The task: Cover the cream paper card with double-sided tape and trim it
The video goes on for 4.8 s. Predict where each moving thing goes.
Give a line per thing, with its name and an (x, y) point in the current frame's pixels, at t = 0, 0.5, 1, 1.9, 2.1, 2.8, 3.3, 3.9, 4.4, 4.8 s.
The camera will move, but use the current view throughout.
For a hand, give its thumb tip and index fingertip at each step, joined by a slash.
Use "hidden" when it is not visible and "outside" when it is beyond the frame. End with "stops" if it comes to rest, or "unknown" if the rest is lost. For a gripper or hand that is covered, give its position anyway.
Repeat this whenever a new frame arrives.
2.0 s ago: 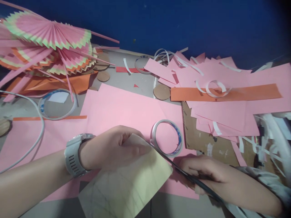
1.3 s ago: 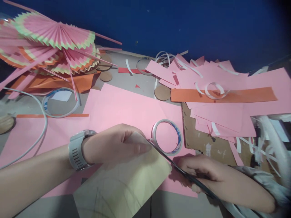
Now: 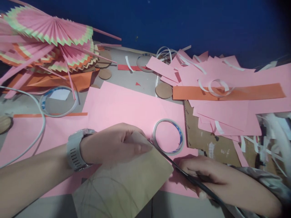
cream paper card with white tape strips: (123, 182) (125, 183) (123, 188) (121, 192) (122, 190) (124, 190) (143, 156) (154, 145) (154, 147) (160, 145)
black-handled scissors: (182, 172) (180, 170) (185, 162) (217, 119) (221, 118) stops
roll of double-sided tape: (168, 137) (168, 137) (168, 137) (168, 137) (168, 137) (209, 125) (247, 137) (192, 130) (198, 133) (194, 135)
left hand: (151, 147)/(139, 154) (154, 147)/(136, 152) (154, 157)/(144, 155) (155, 155)/(148, 165) (150, 134)/(144, 146) (173, 166)/(167, 155) (129, 202)/(152, 178) (157, 170)/(148, 140) (137, 153)/(128, 151) (144, 152)/(138, 155)
right hand: (181, 180)/(194, 186) (182, 180)/(189, 188) (227, 209)/(177, 180) (233, 129)/(228, 123) (234, 126)/(235, 118) (228, 145)/(216, 147) (254, 168)/(242, 169) (187, 154)/(180, 156) (190, 158)/(183, 156) (190, 161)/(180, 157)

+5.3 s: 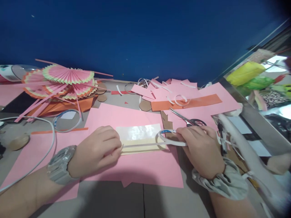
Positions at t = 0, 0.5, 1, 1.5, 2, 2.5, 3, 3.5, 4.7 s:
cream paper card with white tape strips: (140, 140) (140, 140) (138, 140) (135, 133) (138, 133) stops
roll of double-sided tape: (173, 137) (186, 136) (173, 138) stops
left hand: (120, 145)/(121, 152) (121, 140)/(121, 147) (117, 144)/(113, 152) (116, 143)/(112, 153) (114, 173)/(121, 148) (113, 193)/(124, 151) (108, 202)/(126, 160) (109, 199)/(125, 158) (111, 195)/(124, 155)
right hand: (177, 133)/(177, 136) (192, 134)/(188, 132) (169, 151)/(176, 145) (124, 145)/(129, 151) (129, 145)/(135, 151) (131, 145)/(134, 151) (129, 148)/(130, 152) stops

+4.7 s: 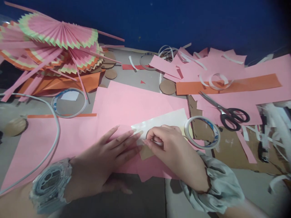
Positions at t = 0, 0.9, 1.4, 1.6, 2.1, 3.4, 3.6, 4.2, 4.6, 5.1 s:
cream paper card with white tape strips: (158, 125) (159, 125) (160, 125) (159, 125) (158, 134) (155, 134) (155, 134) (155, 135) (155, 135) (158, 131)
left hand: (131, 192)/(142, 147) (132, 183)/(139, 143) (133, 195)/(141, 143) (134, 191)/(140, 143) (134, 188)/(139, 144) (133, 180)/(143, 145) (132, 179)/(143, 143) (134, 182)/(140, 144) (132, 179)/(137, 142) (151, 180)/(155, 140)
right hand: (148, 140)/(151, 144) (148, 139)/(152, 145) (149, 140)/(151, 145) (148, 138)/(154, 141) (170, 131)/(166, 131) (162, 133)/(167, 138) (162, 133)/(167, 138) (163, 133)/(167, 138) (163, 133)/(167, 138) (162, 134)/(165, 137)

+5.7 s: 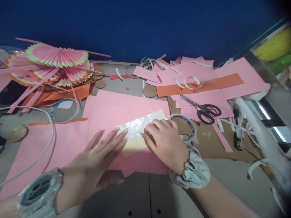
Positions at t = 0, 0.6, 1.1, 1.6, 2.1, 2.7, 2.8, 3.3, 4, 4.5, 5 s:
cream paper card with white tape strips: (139, 133) (140, 133) (132, 139) (137, 142) (135, 138) (135, 138) (135, 138) (135, 138) (137, 137) (134, 139) (138, 136)
roll of double-sided tape: (183, 127) (183, 127) (172, 128) (178, 124) stops
left hand: (121, 173)/(129, 142) (122, 171)/(127, 143) (101, 179)/(112, 146) (136, 173)/(138, 137) (136, 171)/(135, 133) (133, 185)/(135, 137) (133, 184)/(135, 138) (132, 174)/(136, 141) (132, 175)/(135, 142) (129, 173)/(131, 142) (126, 161)/(137, 139)
right hand: (145, 132)/(148, 134) (160, 122)/(151, 121) (166, 121)/(165, 122) (157, 134)/(160, 138) (153, 134)/(156, 139) (147, 135)/(155, 138) (146, 135)/(155, 138) (147, 133)/(154, 138) stops

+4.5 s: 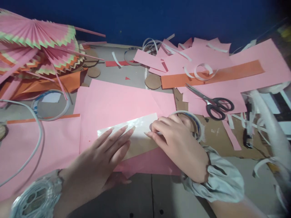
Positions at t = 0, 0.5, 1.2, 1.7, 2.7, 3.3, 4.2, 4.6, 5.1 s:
cream paper card with white tape strips: (135, 137) (139, 135) (141, 136) (140, 136) (120, 135) (119, 138) stops
left hand: (129, 175)/(132, 141) (127, 162)/(138, 137) (134, 162)/(143, 136) (136, 166)/(140, 137) (143, 178)/(144, 138) (141, 179)/(140, 136) (141, 180)/(142, 135) (141, 180)/(143, 136) (140, 179)/(142, 138)
right hand: (150, 131)/(155, 136) (150, 131)/(156, 135) (153, 128)/(156, 135) (166, 122)/(161, 127) (157, 131)/(161, 136) (154, 131)/(160, 136) (152, 129)/(157, 134) stops

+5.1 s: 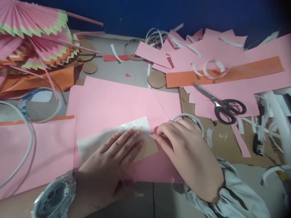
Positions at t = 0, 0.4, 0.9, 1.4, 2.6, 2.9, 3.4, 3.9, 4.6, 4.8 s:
cream paper card with white tape strips: (116, 142) (117, 143) (125, 144) (124, 154) (133, 181) (131, 182) (134, 186) (133, 188) (140, 184) (137, 186)
roll of double-sided tape: (187, 124) (187, 124) (187, 124) (187, 124) (187, 124) (187, 124) (187, 124) (187, 124) (173, 132) (175, 131)
left hand: (140, 189)/(143, 143) (144, 183)/(145, 142) (117, 177)/(126, 148) (91, 177)/(97, 188) (162, 151)/(160, 136) (159, 153)/(156, 151) (159, 154)/(154, 153) (160, 155)/(159, 154) (158, 158)/(155, 161) (160, 163)/(153, 163)
right hand: (155, 134)/(159, 139) (156, 134)/(159, 138) (154, 134)/(160, 137) (154, 132)/(158, 136) (165, 139)/(163, 141) (164, 139)/(163, 145) (160, 141)/(162, 146) (164, 135)/(166, 147) (181, 113)/(164, 105) (193, 107)/(181, 95)

